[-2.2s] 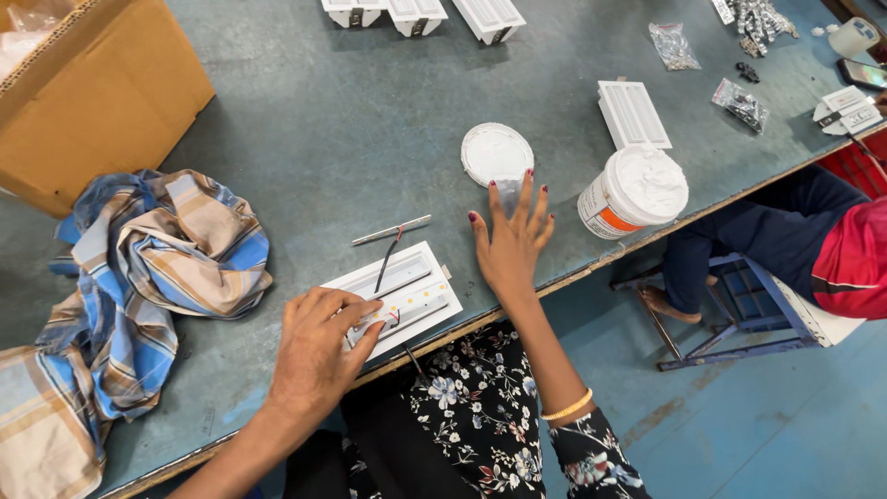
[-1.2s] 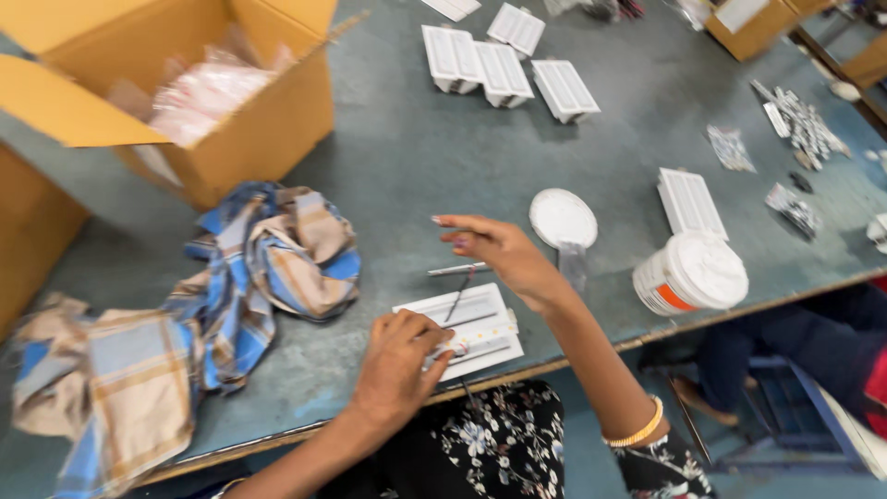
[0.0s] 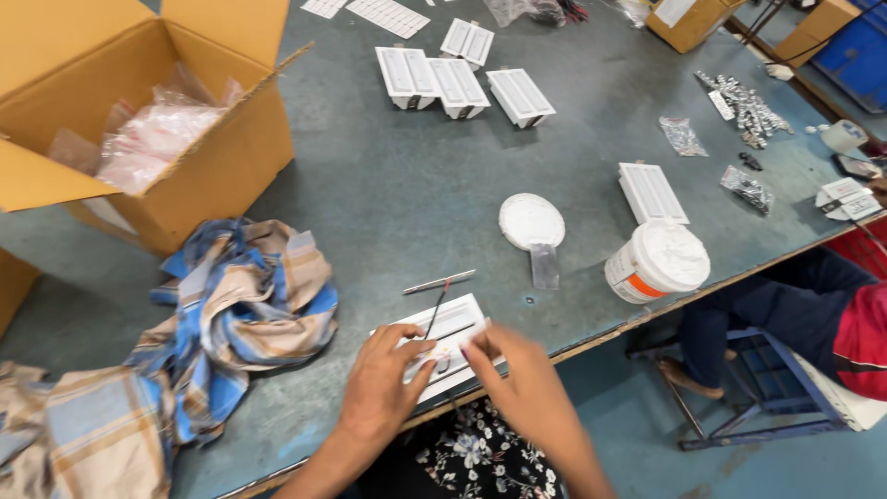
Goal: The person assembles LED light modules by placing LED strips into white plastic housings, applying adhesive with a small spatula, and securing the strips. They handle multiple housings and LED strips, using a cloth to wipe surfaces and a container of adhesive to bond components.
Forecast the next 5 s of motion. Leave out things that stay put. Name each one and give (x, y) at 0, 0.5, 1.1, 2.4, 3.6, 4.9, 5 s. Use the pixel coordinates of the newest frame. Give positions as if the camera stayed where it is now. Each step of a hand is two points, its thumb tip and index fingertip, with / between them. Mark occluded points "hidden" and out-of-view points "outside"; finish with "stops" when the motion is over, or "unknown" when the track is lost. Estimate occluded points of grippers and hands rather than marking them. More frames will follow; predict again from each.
white plastic light housing: (434, 347) (420, 353) (425, 375) stops
white LED strip with wires: (441, 355) (431, 362) (438, 384) (440, 387) stops
left hand: (430, 366)/(430, 347) (412, 377)/(410, 352) (421, 404)/(420, 379) (425, 414)/(419, 389) (424, 418)/(425, 398) (423, 421)/(428, 401) (425, 420)/(432, 398)
right hand: (461, 358)/(463, 351) (431, 405)/(438, 401) (434, 435)/(435, 429) (452, 428)/(449, 418) (449, 415)/(448, 415) stops

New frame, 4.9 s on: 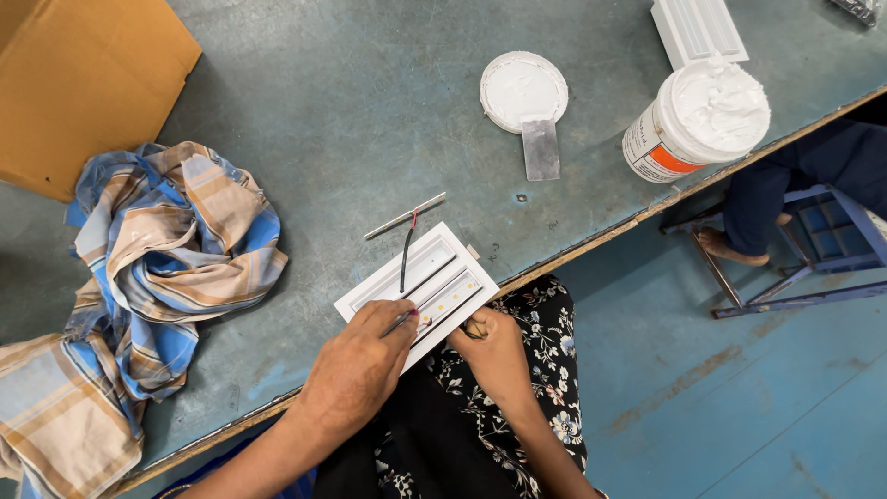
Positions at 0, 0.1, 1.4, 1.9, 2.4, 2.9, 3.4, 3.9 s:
left hand: (410, 341)/(414, 320) (411, 341)/(417, 317) (408, 337)/(426, 317) (402, 346)/(428, 314) (391, 346)/(427, 322) (401, 355)/(420, 317) (405, 352)/(420, 319) (403, 347)/(424, 320)
right hand: (446, 324)/(441, 324) (446, 325)/(442, 324) (456, 334)/(453, 328) stops

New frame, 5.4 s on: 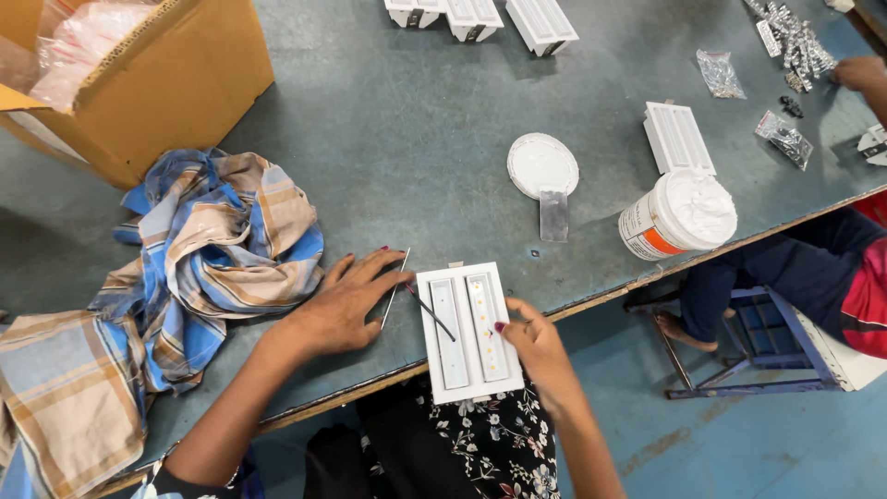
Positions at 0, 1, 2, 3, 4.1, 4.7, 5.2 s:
white plastic light housing: (467, 331) (449, 293) (448, 285) (443, 264) (432, 303) stops
white LED strip with wires: (485, 328) (449, 272) hidden hidden (440, 291) stops
white LED strip with wires: (395, 288) (431, 326) (435, 309) (363, 202) (446, 313) (438, 320) (442, 321)
left hand: (375, 324)/(412, 275) (401, 325)/(407, 314) (444, 339)/(494, 246) (457, 293)/(489, 210) (439, 356)/(453, 287) (421, 327)/(423, 313) (435, 336)/(438, 309)
right hand: (497, 327)/(490, 305) (472, 277)/(445, 260) (510, 305)/(506, 291) (462, 290)/(470, 273) (474, 327)/(475, 299) (470, 314)/(470, 323) (464, 319)/(465, 323)

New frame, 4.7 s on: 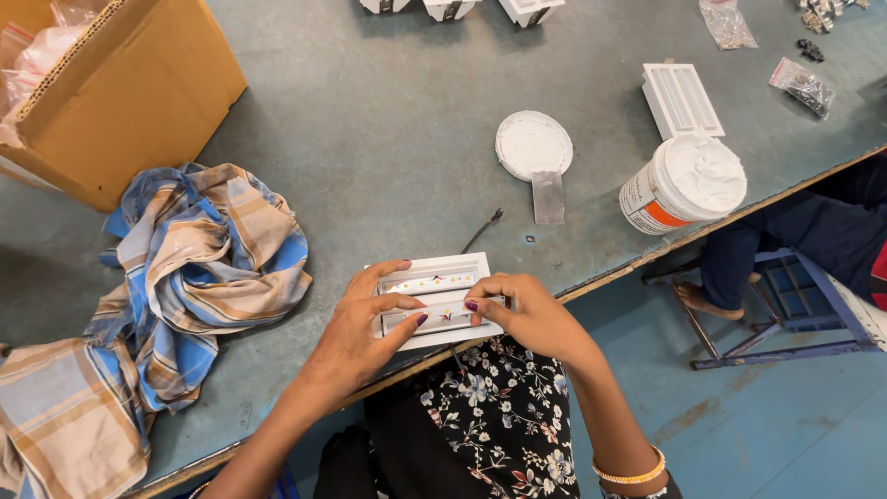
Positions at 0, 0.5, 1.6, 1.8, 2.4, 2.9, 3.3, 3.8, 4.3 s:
white plastic light housing: (434, 301) (432, 302) (433, 338) (431, 338) (431, 332) (433, 332) (427, 323) stops
white LED strip with wires: (432, 283) (434, 282) (433, 317) (431, 316) (430, 311) (431, 310) (425, 302) stops
white LED strip with wires: (437, 315) (440, 316) (450, 345) (449, 354) (447, 348) (441, 349) (448, 345) stops
left hand: (419, 323)/(421, 309) (433, 331)/(434, 304) (437, 366)/(438, 336) (435, 373)/(441, 342) (435, 362)/(440, 338) (429, 360)/(435, 342) (426, 355)/(431, 341) (427, 352)/(431, 337) (434, 363)/(433, 335)
right hand: (469, 305)/(470, 314) (463, 311)/(465, 315) (454, 389)/(448, 397) (447, 379)/(441, 362) (446, 369)/(440, 361) (489, 369)/(486, 369) (489, 360)/(492, 325) (476, 361)/(472, 333) (481, 351)/(479, 333)

